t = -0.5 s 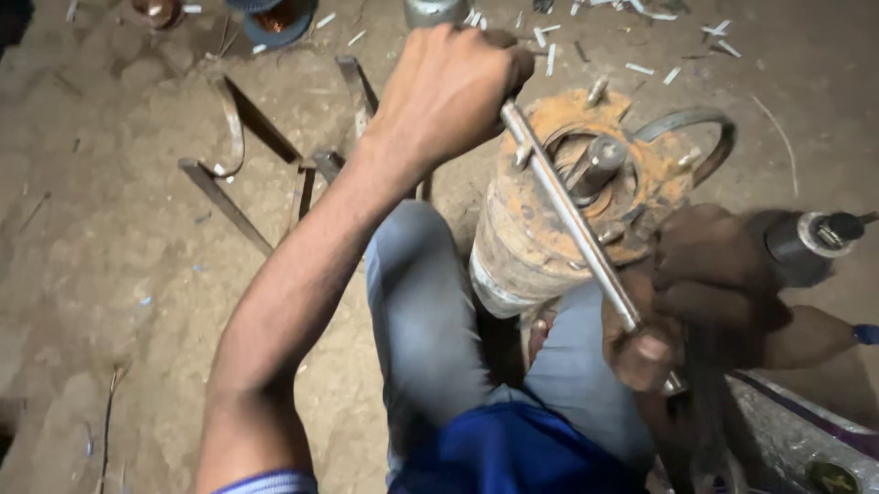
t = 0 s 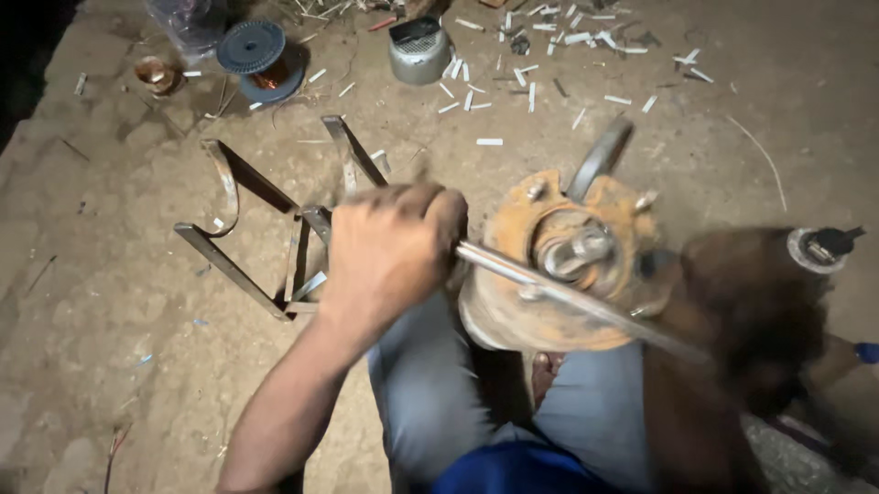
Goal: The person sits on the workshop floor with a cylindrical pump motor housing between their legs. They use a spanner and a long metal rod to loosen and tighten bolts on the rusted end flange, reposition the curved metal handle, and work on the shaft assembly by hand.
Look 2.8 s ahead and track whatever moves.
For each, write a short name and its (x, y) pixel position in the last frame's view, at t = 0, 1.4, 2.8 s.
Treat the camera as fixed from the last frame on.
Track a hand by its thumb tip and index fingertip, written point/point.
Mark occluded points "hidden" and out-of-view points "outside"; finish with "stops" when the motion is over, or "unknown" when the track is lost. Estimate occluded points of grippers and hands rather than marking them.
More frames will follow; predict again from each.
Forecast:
long steel rod: (563, 294) (531, 166) (409, 288)
open-ended spanner: (821, 423) (788, 114) (764, 151)
rusty cylindrical pump motor housing: (556, 274) (512, 217) (521, 216)
left hand: (439, 210)/(437, 210) (424, 207)/(358, 196) (480, 240)/(430, 219)
right hand: (740, 334)/(722, 312) (703, 131)/(680, 133) (686, 123)/(670, 159)

